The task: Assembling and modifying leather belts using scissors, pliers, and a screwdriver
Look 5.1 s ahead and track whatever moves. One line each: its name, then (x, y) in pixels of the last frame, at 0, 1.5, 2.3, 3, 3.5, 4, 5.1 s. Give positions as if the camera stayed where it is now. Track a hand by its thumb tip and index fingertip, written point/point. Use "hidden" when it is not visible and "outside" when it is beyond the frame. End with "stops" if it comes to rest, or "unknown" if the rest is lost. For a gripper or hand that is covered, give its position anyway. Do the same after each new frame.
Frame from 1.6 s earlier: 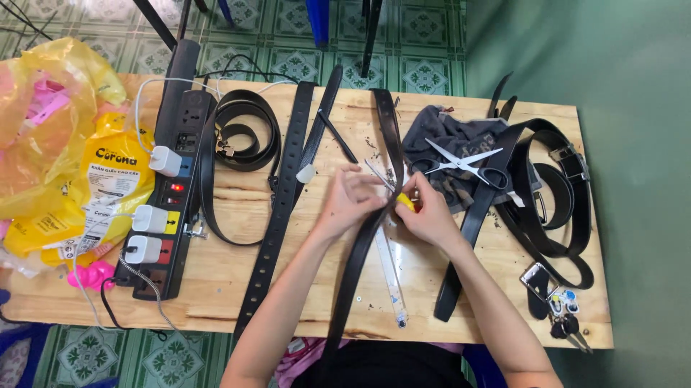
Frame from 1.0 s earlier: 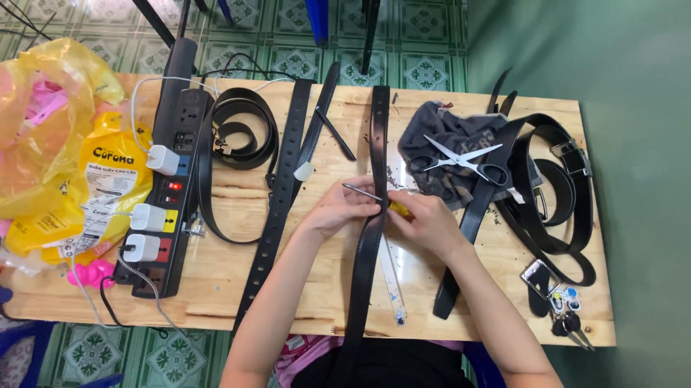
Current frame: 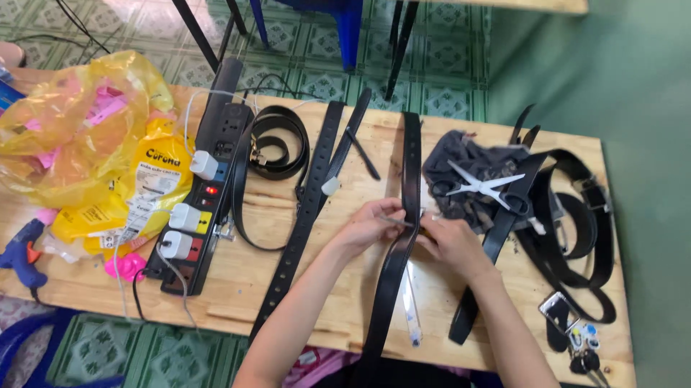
black leather belt strap: (398, 253) (397, 247) (394, 255) (377, 249) (375, 244) (374, 247) (375, 235)
yellow and red screwdriver: (421, 228) (452, 250) (457, 244) (469, 250) (508, 244) (490, 274) (449, 213)
left hand: (405, 218)/(407, 210) (405, 215)/(405, 217) (402, 208)/(408, 208) (396, 202)/(402, 201) (384, 190)/(391, 191) (381, 184)/(388, 187) (386, 198)/(386, 182)
right hand: (415, 236)/(419, 227) (411, 239)/(421, 245) (406, 235)/(432, 245) (410, 235)/(442, 249) (492, 241)/(502, 268) (515, 258)/(510, 287) (441, 233)/(452, 218)

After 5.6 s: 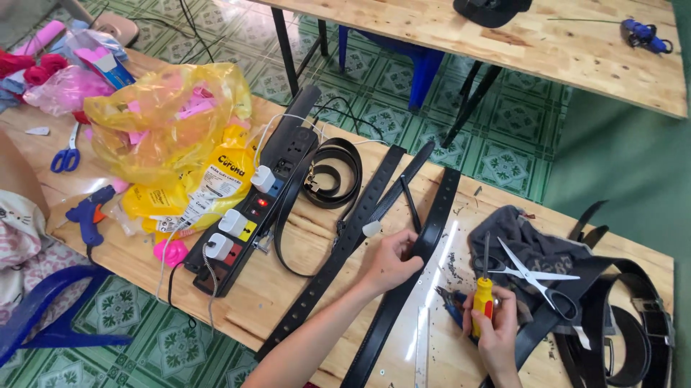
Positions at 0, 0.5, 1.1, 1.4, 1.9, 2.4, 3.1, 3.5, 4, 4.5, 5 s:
black leather belt strap: (407, 280) (411, 286) (400, 295) (389, 295) (392, 289) (393, 291) (395, 295) (394, 298) stops
yellow and red screwdriver: (484, 293) (486, 289) (484, 289) (470, 293) (469, 302) stops
left hand: (423, 259)/(426, 250) (430, 261)/(438, 247) (432, 261)/(442, 232) (429, 254)/(434, 239) (421, 244)/(435, 235) (430, 252)/(440, 238) stops
right hand: (475, 307)/(485, 295) (477, 305)/(488, 292) (477, 306)/(485, 286) (466, 314)/(480, 289) (469, 317)/(472, 302) (475, 320)/(472, 308) (469, 321)/(473, 300) stops

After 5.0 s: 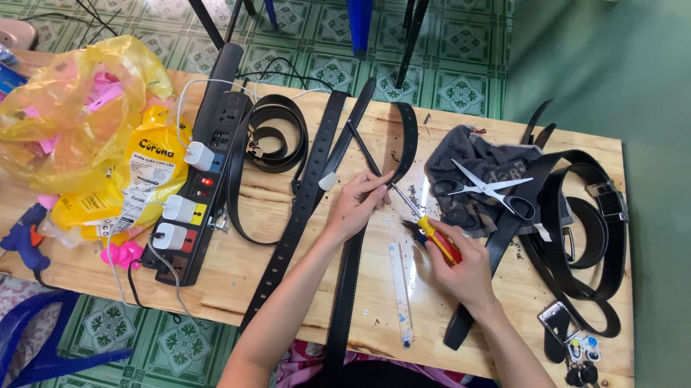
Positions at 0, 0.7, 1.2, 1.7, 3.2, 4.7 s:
black leather belt strap: (353, 244) (351, 249) (353, 258) (375, 264) (391, 281) (366, 247)
yellow and red screwdriver: (428, 226) (427, 222) (409, 211) (419, 233) (472, 311) (501, 258)
left hand: (384, 187)/(391, 171) (382, 189)/(389, 172) (394, 211)/(404, 190) (408, 231)/(391, 217) (423, 262)/(429, 250) (396, 219)/(389, 206)
right hand: (427, 244)/(427, 222) (435, 239)/(439, 222) (412, 230)/(417, 211) (412, 239)/(418, 224) (467, 324)/(465, 312) (475, 265)/(490, 248)

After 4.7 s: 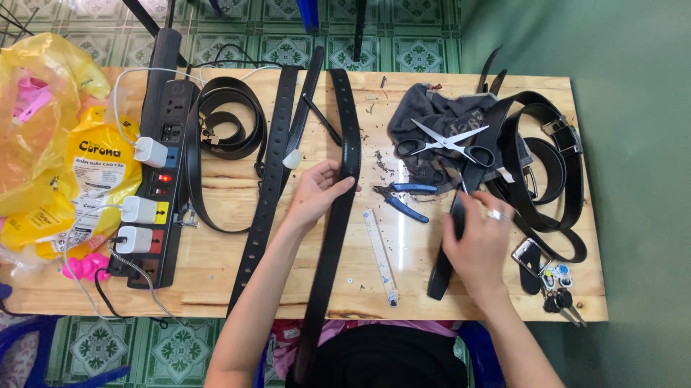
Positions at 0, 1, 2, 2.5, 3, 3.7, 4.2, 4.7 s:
yellow and red screwdriver: (470, 205) (478, 224) stops
blue-handled cutting pliers: (402, 197) (407, 182) (398, 186) stops
left hand: (363, 182)/(355, 171) (361, 174)/(364, 159) (371, 185)/(372, 168) stops
right hand: (446, 216)/(457, 197) (404, 185)/(407, 175) (387, 183)/(393, 163) stops

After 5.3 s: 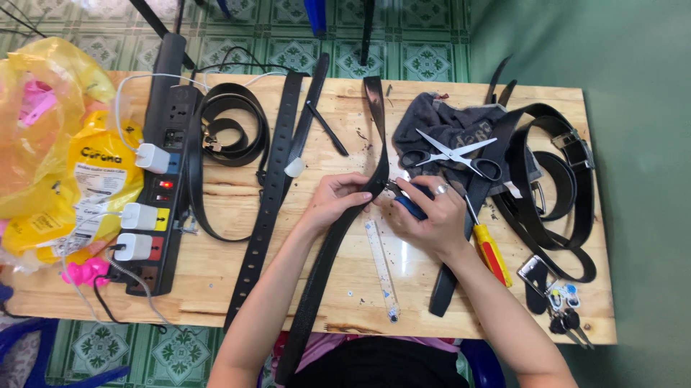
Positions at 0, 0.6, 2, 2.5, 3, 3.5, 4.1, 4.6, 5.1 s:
black leather belt strap: (341, 224) (342, 228) (347, 232) (348, 233) (349, 231) (351, 231) (349, 231) (340, 229) (346, 237)
left hand: (373, 198)/(375, 181) (371, 193)/(362, 189) (363, 183)/(358, 189) (368, 190)/(358, 190) (363, 187)/(357, 186) (369, 192)/(361, 187) (366, 186)/(360, 181) (355, 171)/(361, 173) (368, 195)/(361, 171)
right hand: (395, 199)/(398, 181) (391, 196)/(399, 178) (397, 193)/(402, 176) (395, 194)/(401, 176) (395, 194)/(401, 176) (421, 201)/(405, 196) (424, 194)/(406, 192) (420, 195)/(397, 191) (411, 212)/(396, 217)

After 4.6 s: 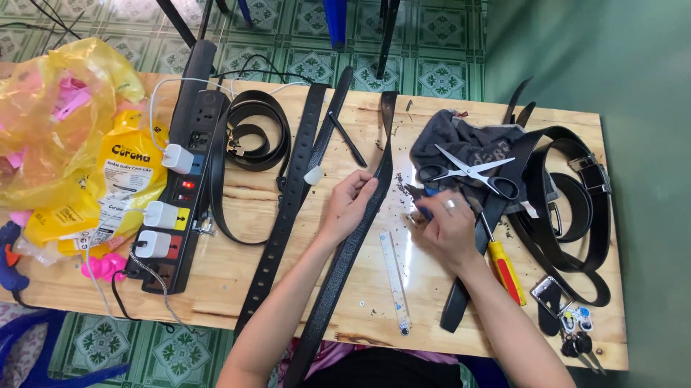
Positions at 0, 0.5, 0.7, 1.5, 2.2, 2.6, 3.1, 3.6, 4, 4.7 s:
small white lump: (313, 176) (313, 176) (313, 176) (313, 176) (313, 176) (313, 176) (313, 176) (356, 184) (399, 193) (408, 219)
bunch of keys with keychains: (565, 317) (565, 317) (565, 317) (565, 317) (565, 317) (552, 303) (555, 307) (572, 337) stops
left hand: (374, 178)/(380, 181) (386, 202)/(380, 179) (370, 198)/(381, 181) (378, 305)/(381, 269) (377, 303)/(380, 267) (332, 282)/(337, 274) (322, 220)/(331, 210) (304, 187)/(312, 165) (385, 189)/(395, 178) (411, 228)/(407, 212)
right hand: (438, 206)/(416, 200) (429, 221)/(414, 226) (429, 225)/(418, 235) (406, 353)/(399, 332) (547, 318)/(558, 306) (553, 318)/(555, 307) (568, 323)/(570, 305) (498, 272)/(493, 265) (416, 216)/(419, 196) (410, 220)/(404, 225)

